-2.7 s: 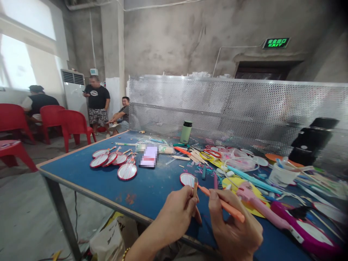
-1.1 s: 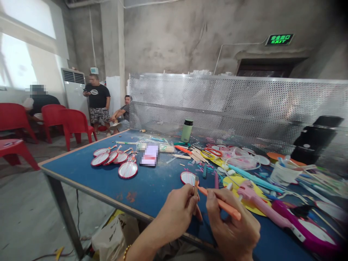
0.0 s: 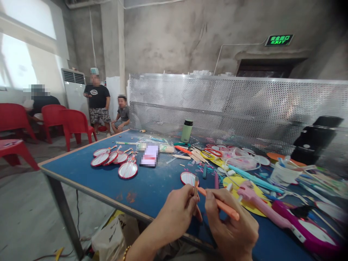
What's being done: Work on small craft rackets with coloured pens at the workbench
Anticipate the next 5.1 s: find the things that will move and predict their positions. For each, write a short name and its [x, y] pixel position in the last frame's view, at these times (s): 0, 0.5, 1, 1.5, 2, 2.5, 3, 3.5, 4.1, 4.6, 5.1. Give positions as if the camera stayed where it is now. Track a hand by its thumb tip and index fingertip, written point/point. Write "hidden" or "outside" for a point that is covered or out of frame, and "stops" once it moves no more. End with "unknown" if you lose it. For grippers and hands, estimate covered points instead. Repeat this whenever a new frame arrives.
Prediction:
right hand: [210, 192]/[205, 198] [213, 193]/[208, 198] [213, 194]/[208, 198] [213, 193]/[208, 198] [212, 193]/[207, 198] [211, 193]/[205, 198] [212, 193]/[206, 198] [211, 192]/[206, 198] [212, 192]/[208, 197] [213, 192]/[208, 196] [216, 196]/[211, 201]

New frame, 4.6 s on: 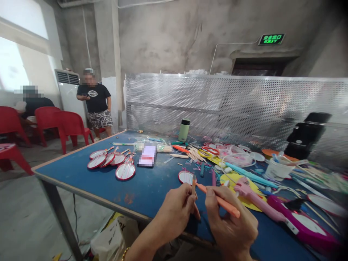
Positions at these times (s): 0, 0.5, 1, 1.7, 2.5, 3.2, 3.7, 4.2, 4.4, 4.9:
orange marker pen: [217, 199] [220, 203] [222, 205] [219, 205] [221, 205] [221, 205] [222, 207] [225, 209] [221, 208] [220, 209]
right hand: [210, 190]/[205, 194] [212, 194]/[208, 199] [212, 197]/[207, 199] [212, 193]/[207, 197] [212, 194]/[207, 197] [212, 194]/[207, 196] [215, 197]/[209, 198] [216, 201]/[211, 203] [213, 199]/[208, 203] [212, 199]/[207, 202]

